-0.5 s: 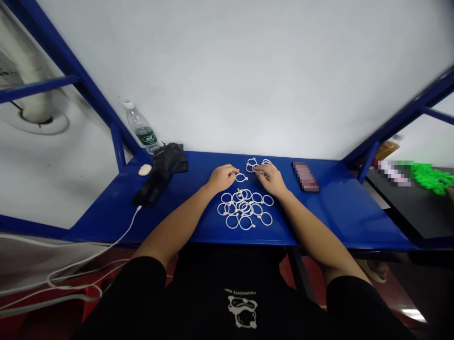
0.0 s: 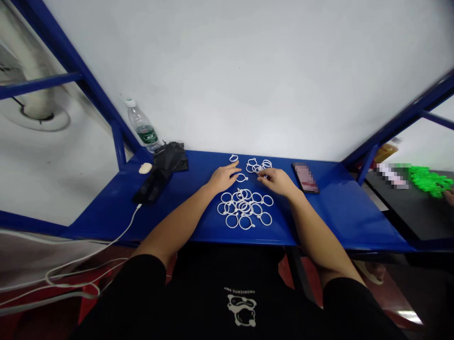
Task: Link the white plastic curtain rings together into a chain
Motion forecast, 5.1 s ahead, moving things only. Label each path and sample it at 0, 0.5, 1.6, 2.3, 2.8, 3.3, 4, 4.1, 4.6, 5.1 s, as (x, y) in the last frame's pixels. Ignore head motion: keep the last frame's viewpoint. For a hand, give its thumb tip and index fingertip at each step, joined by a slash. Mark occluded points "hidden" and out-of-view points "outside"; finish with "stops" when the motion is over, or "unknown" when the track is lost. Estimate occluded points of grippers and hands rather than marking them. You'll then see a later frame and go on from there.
white plastic curtain ring: (233, 158) (242, 164) stops
white plastic curtain ring: (257, 197) (257, 196) (254, 169) (232, 165) (231, 165) (229, 162) (231, 169) (232, 169) (240, 176) (244, 178)
white plastic curtain ring: hidden hidden (255, 208) (258, 200) (260, 181) (254, 181) (259, 173) (258, 171) (266, 170) hidden
left hand: (236, 174)/(242, 171) (239, 176)/(240, 176) (250, 170)/(253, 164) (231, 161)/(230, 161) (230, 166)/(231, 162) (225, 164)/(226, 159) (226, 165)/(228, 164) (227, 165)/(231, 164) (237, 171)/(239, 168) (243, 181)/(244, 179)
right hand: (259, 178)/(256, 176) (252, 197)/(251, 191) (256, 172)/(257, 173) (260, 200)/(257, 197) (259, 185)/(253, 185) (258, 184)/(254, 184) (259, 175)/(253, 172) (260, 173)/(253, 170) (267, 173)/(261, 159) (266, 176)/(257, 170)

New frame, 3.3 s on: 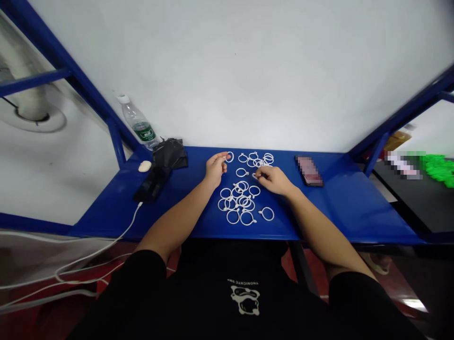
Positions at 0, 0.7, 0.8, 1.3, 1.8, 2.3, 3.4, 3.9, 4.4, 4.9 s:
white plastic curtain ring: (229, 157) (232, 164) (232, 164) (241, 171) (246, 173) hidden hidden hidden hidden hidden
white plastic curtain ring: (255, 176) (260, 167) (260, 165) (267, 164) hidden hidden hidden hidden hidden hidden
white plastic curtain ring: (254, 190) (254, 190) (254, 190) (254, 190) (254, 190) (254, 190) (255, 172) (256, 172) hidden hidden
left hand: (225, 159)/(227, 154) (226, 160)/(228, 159) (227, 160)/(231, 159) (238, 166)/(240, 163) (245, 175)/(246, 174) (245, 183)/(249, 181) (244, 173)/(248, 173) (241, 182)/(245, 180) (242, 177)/(246, 176) (244, 174)/(249, 172)
right hand: (260, 178)/(255, 179) (261, 169)/(254, 166) (261, 167)/(254, 165) (269, 167)/(262, 152) (268, 170)/(258, 165) (257, 191)/(253, 187) (263, 173)/(253, 170) (265, 171)/(254, 168) (266, 170)/(255, 162) (253, 175)/(248, 173)

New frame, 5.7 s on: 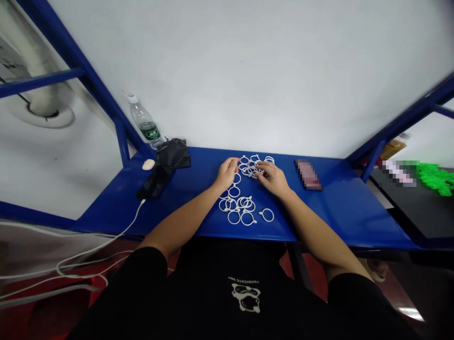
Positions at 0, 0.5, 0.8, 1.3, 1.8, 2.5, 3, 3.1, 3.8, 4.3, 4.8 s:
white plastic curtain ring: hidden hidden (243, 202) (243, 202) (246, 187) (255, 174) (257, 171) (255, 171) hidden hidden hidden
white plastic curtain ring: hidden hidden hidden (249, 205) (249, 205) (249, 205) (249, 205) (249, 205) (249, 205) (248, 205) (249, 191)
white plastic curtain ring: (234, 191) (234, 191) (234, 191) (234, 191) (234, 191) (234, 191) (234, 191) (234, 191) (234, 191) (237, 172) (243, 173)
left hand: (237, 158)/(240, 161) (248, 178)/(249, 167) (249, 177)/(252, 171) (242, 166)/(241, 166) (241, 169)/(241, 167) (241, 173)/(248, 172) (239, 172)/(248, 173) (240, 172)/(248, 168) (232, 186)/(234, 182) (236, 171)/(238, 168) (240, 174)/(244, 172)
right hand: (255, 173)/(253, 168) (251, 178)/(246, 176) (251, 176)/(249, 176) (252, 196)/(245, 192) (251, 184)/(251, 185) (260, 175)/(252, 173) (263, 171)/(255, 166) (259, 171)/(254, 164) (253, 177)/(250, 174) (246, 208)/(244, 201) (246, 196)/(243, 189)

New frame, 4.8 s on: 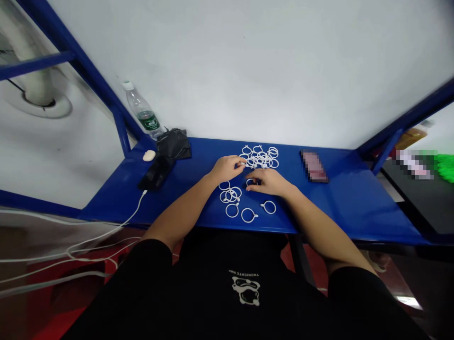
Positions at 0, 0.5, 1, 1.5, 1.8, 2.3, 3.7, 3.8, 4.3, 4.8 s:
white plastic curtain ring: (270, 207) (270, 207) (270, 207) (270, 207) (270, 207) (270, 207) (261, 187) (260, 185) (257, 167) (257, 166)
white plastic curtain ring: (251, 183) (254, 176) (253, 168) (253, 167) (253, 166) (256, 164) hidden hidden hidden hidden
white plastic curtain ring: (236, 192) (236, 192) (236, 192) (236, 192) (236, 192) (236, 192) (241, 179) (241, 178) (248, 166) (247, 168)
left hand: (242, 166)/(246, 163) (242, 162)/(247, 161) (241, 163)/(247, 162) (241, 164)/(248, 163) (240, 164)/(247, 163) (236, 162)/(244, 165) (244, 174)/(244, 176) (247, 176)/(246, 176) (246, 170)/(246, 169) (249, 172)/(248, 171)
right hand: (247, 188)/(245, 181) (254, 179)/(250, 180) (257, 172)/(249, 171) (262, 170)/(252, 171) (263, 169)/(252, 171) (264, 169)/(254, 173) (257, 183)/(258, 183) (258, 180)/(258, 180) (260, 170)/(256, 171) (263, 168)/(255, 169)

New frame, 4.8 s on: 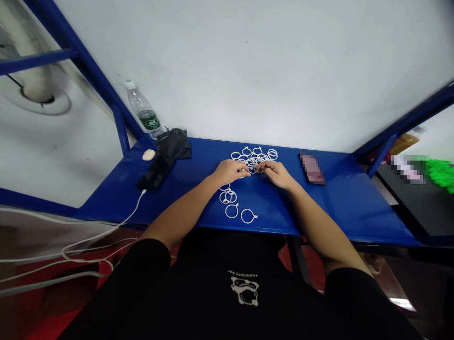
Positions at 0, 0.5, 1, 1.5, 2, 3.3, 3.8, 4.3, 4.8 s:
white plastic curtain ring: (247, 215) (247, 215) (247, 215) (247, 215) (251, 198) (254, 174) (253, 171) (258, 168) hidden
white plastic curtain ring: (224, 186) (224, 186) (224, 186) (224, 186) (224, 186) (241, 167) (241, 169) (245, 169) hidden
left hand: (249, 173)/(248, 172) (244, 168)/(250, 167) (241, 168)/(247, 170) (239, 166)/(246, 167) (235, 160)/(243, 157) (240, 167)/(246, 166) (240, 166)/(243, 164) (241, 169)/(243, 168) (240, 166)/(245, 162)
right hand: (263, 169)/(255, 170) (269, 166)/(262, 170) (263, 167)/(256, 161) (251, 180)/(249, 176) (247, 198)/(248, 194) (255, 178)/(250, 179) (258, 175)/(249, 175) (266, 168)/(256, 171) (264, 165)/(260, 149)

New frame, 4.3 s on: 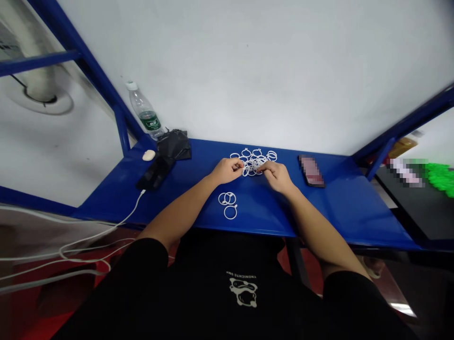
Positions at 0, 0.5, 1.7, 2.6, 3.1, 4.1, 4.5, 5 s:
white plastic curtain ring: (230, 212) (230, 212) (251, 184) (255, 176) (262, 163) (264, 163) (262, 163) hidden
white plastic curtain ring: hidden hidden (242, 182) (242, 182) (240, 184) (245, 173) (243, 172) hidden
white plastic curtain ring: hidden (227, 196) (227, 196) (227, 196) (227, 196) (244, 168) stops
left hand: (241, 170)/(242, 169) (239, 167)/(245, 163) (240, 163)/(244, 162) (237, 159)/(242, 157) (237, 191)/(239, 179) (244, 169)/(249, 165) (245, 167)/(248, 164) (244, 162)/(245, 159)
right hand: (265, 170)/(255, 172) (263, 166)/(259, 150) (250, 182)/(247, 184) (252, 173)/(252, 173) (261, 161)/(261, 157) (269, 160)/(265, 161) (268, 166)/(265, 171) (254, 169)/(252, 163)

